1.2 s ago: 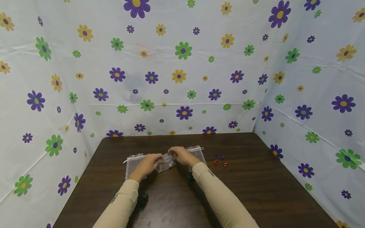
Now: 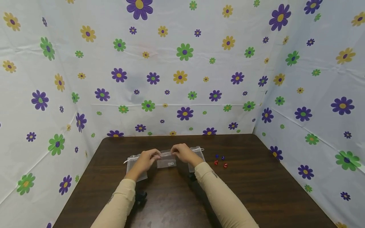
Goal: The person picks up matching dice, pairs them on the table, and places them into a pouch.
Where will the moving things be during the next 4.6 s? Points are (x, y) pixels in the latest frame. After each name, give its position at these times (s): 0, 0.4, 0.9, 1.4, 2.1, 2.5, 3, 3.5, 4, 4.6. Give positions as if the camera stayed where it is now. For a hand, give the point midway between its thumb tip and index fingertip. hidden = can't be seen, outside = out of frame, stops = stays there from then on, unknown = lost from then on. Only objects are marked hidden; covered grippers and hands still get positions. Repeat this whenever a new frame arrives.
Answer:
left hand: (160, 158) (159, 155) (159, 153) (159, 152) (159, 150) (157, 149) (156, 150) stops
right hand: (171, 155) (171, 153) (171, 152) (171, 150) (171, 149) (173, 146) (176, 149) stops

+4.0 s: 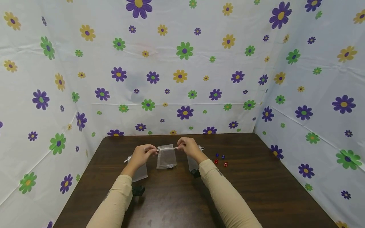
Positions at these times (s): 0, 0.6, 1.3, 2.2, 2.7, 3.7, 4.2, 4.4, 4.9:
left hand: (155, 152) (155, 152) (155, 152) (151, 149) (148, 142) (166, 147) (181, 158) (183, 159) (184, 160)
right hand: (177, 148) (178, 148) (179, 148) (178, 145) (178, 140) (204, 150) (204, 157) (203, 158) (200, 159)

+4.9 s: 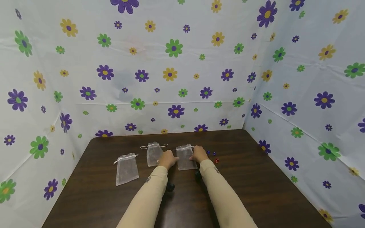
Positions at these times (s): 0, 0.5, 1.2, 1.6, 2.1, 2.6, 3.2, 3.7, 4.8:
sheer white drawstring pouch: (186, 157) (185, 157) (184, 158) (181, 155) (181, 144) (182, 154) stops
left hand: (176, 160) (175, 162) (176, 162) (175, 159) (175, 151) (173, 155) (177, 153) (175, 156) (174, 156)
right hand: (191, 158) (190, 158) (190, 160) (186, 155) (188, 148) (191, 160) (189, 161) (187, 162) (204, 154)

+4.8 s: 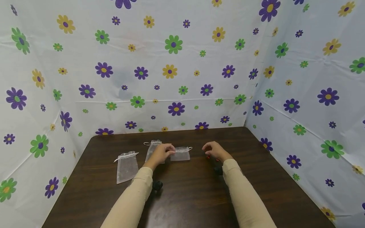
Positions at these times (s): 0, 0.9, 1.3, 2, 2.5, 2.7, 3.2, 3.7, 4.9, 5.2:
red die: hidden (215, 158) (215, 156) (210, 155) (210, 155) (210, 155) (209, 155) (207, 153) (206, 150) (205, 150)
right hand: (205, 152) (214, 159) (215, 159) (211, 157) (210, 157) (210, 157) (209, 157) (206, 157) (205, 153) (205, 152)

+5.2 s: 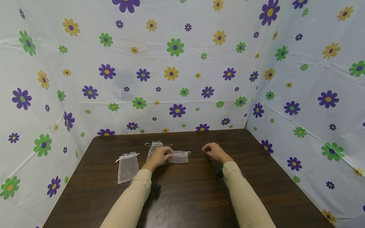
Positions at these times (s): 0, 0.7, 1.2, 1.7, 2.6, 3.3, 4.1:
red die: (206, 151) (204, 150) (202, 150) (201, 150) (200, 149) stops
right hand: (205, 153) (203, 150) (201, 150) (200, 151) (199, 150) stops

